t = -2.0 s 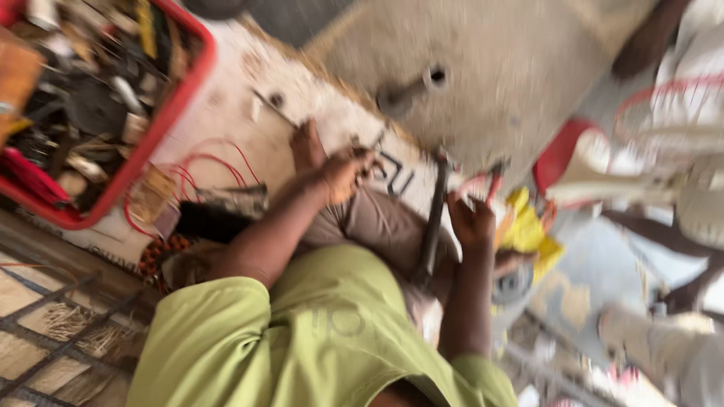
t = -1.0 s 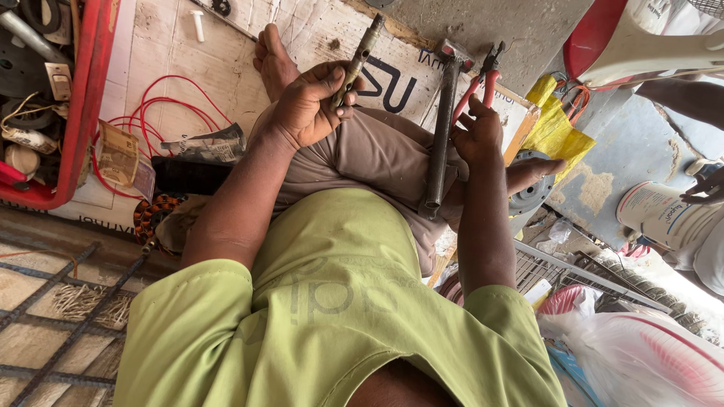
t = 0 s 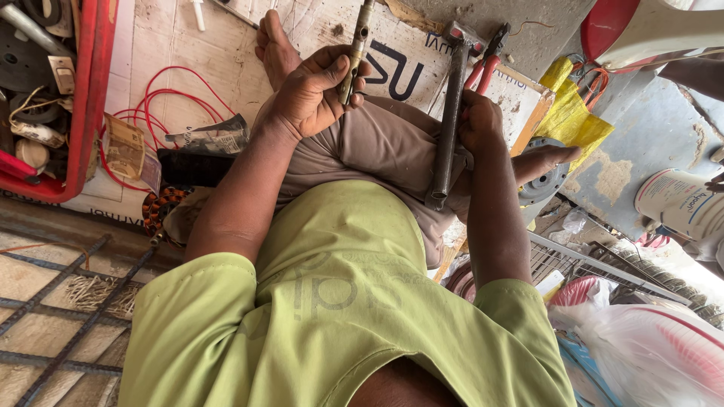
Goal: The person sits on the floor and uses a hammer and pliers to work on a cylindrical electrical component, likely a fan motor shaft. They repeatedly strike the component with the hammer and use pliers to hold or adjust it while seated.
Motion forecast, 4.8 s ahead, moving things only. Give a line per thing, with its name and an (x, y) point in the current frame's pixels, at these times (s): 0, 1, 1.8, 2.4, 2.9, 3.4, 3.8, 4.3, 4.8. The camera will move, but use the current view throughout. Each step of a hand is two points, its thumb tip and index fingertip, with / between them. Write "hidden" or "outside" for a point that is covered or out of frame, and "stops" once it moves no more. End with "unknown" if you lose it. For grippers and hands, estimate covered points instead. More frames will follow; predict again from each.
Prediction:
brass-coloured metal shaft: (358, 47) (328, 42) outside outside outside outside outside stops
red-handled pliers: (486, 63) (486, 64) (535, 48) outside outside outside outside outside outside
left hand: (343, 60)/(355, 54) (316, 57)/(322, 47) outside outside outside outside outside stops
right hand: (461, 87)/(458, 90) (462, 65)/(453, 84) (481, 111)/(518, 75) (468, 56)/outside (430, 52)/outside (422, 48)/outside (458, 11)/outside (449, 30)/outside (438, 42)/outside

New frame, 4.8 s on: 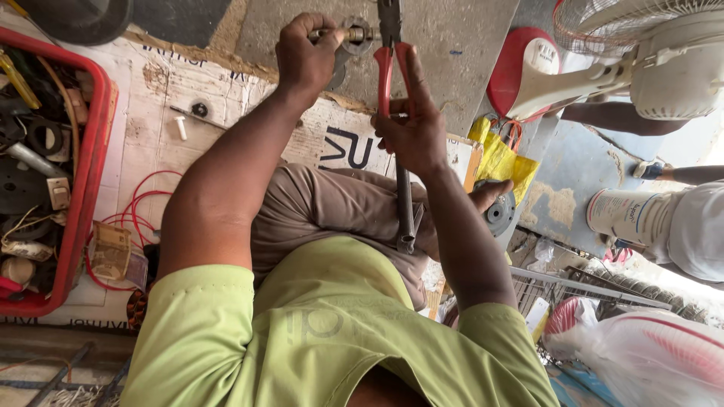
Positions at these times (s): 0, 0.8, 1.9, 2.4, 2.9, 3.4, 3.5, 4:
brass-coloured metal shaft: (356, 35) (351, 37) (341, 145) (321, 127) (357, 31) stops
red-handled pliers: (394, 52) (415, 83) (378, 130) (389, 130) (497, 108) (525, 67) (478, 68) (393, 56)
left hand: (341, 30)/(335, 28) (337, 52)/(333, 56) (332, 156)/(331, 158) (303, 126)/(308, 123) (328, 28)/(332, 31) (339, 36)/(339, 32) (340, 38)/(339, 31) (340, 29)/(332, 32)
right hand: (380, 122)/(415, 52) (392, 134)/(436, 88) (377, 149)/(360, 152) (387, 162)/(405, 130) (470, 162)/(491, 126) (473, 147)/(535, 82) (448, 141)/(502, 77) (387, 133)/(425, 67)

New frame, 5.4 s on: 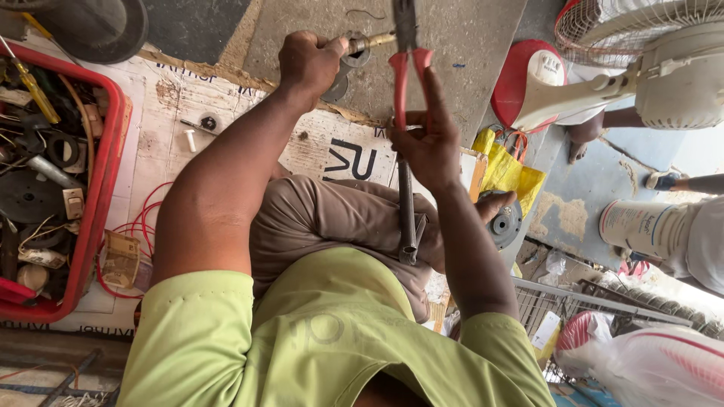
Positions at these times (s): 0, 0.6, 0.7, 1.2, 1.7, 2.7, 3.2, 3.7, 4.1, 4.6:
red-handled pliers: (411, 62) (389, 65) (395, 61) (382, 78) (483, 49) (387, 81) (481, 44) (451, 35) (378, 84) (513, 41)
right hand: (396, 131)/(439, 72) (380, 138)/(410, 73) (388, 132)/(422, 67) (374, 144)/(400, 80) (420, 108)/(492, 69) (379, 139)/(410, 79) (417, 103)/(495, 61) (417, 109)/(478, 45) (377, 139)/(401, 79) (440, 102)/(531, 61)

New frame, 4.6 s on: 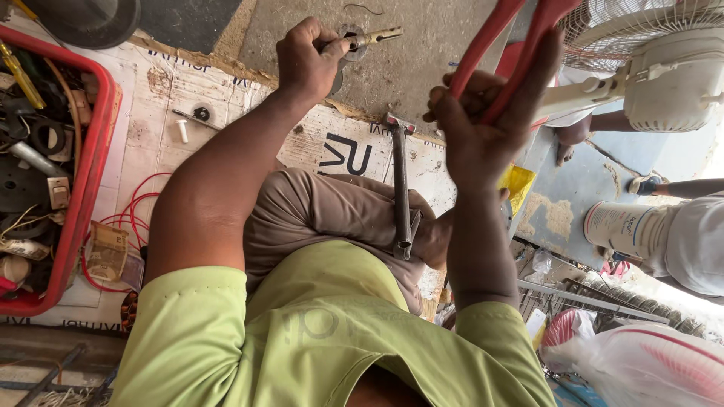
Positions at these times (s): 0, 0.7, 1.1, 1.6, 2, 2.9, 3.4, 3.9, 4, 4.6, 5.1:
red-handled pliers: (509, 40) (506, 40) (388, 62) (381, 73) (486, 28) (379, 75) (500, 29) (426, 50) (472, 32) (431, 38) (391, 66)
right hand: (436, 98)/(526, 60) (433, 96)/(520, 56) (384, 132)/(415, 66) (379, 129)/(414, 72) (426, 102)/(502, 48) (378, 127)/(413, 71) (427, 104)/(509, 53) (409, 121)/(454, 57) (426, 109)/(493, 47) (407, 119)/(457, 56) (383, 130)/(416, 68)

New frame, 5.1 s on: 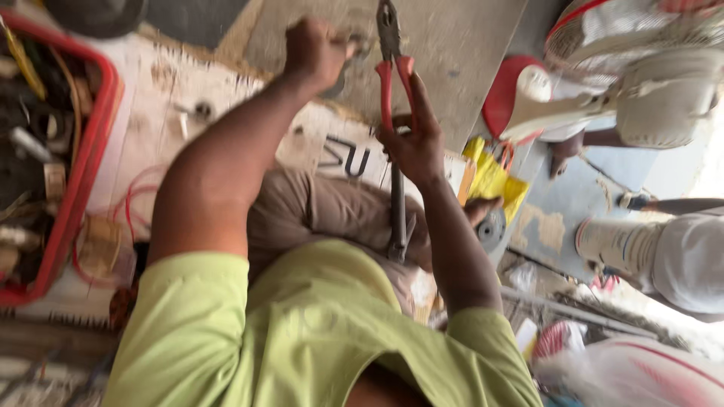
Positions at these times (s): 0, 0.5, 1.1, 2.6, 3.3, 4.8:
brass-coloured metal shaft: (363, 44) (352, 41) (327, 35) (315, 114) (353, 106) (362, 36)
red-handled pliers: (394, 70) (374, 86) (419, 151) (439, 166) (442, 153) (454, 156)
left hand: (349, 49)/(342, 44) (345, 48)/(327, 52) (306, 44)/(305, 50) (312, 146)/(322, 125) (355, 154)/(358, 129) (357, 37)/(354, 40)
right hand: (383, 133)/(418, 73) (363, 127)/(384, 90) (409, 165)/(406, 164) (397, 168)/(397, 166) (420, 179)/(421, 171) (432, 177)/(443, 148)

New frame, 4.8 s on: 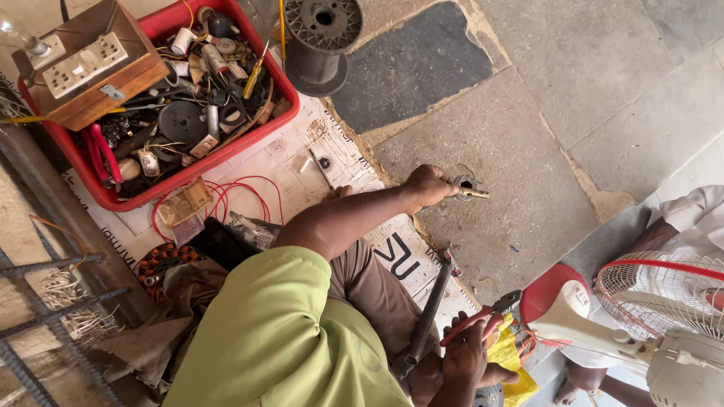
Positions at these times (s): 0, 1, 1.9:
brass-coloured metal shaft: (464, 191) (394, 213) (398, 217)
red-handled pliers: (484, 319) (462, 292) (460, 287)
left hand: (460, 190)/(456, 190) (390, 219)/(396, 219) (396, 224)/(400, 223)
right hand: (457, 326)/(477, 306) (450, 288)/(447, 299) (441, 292)/(438, 294)

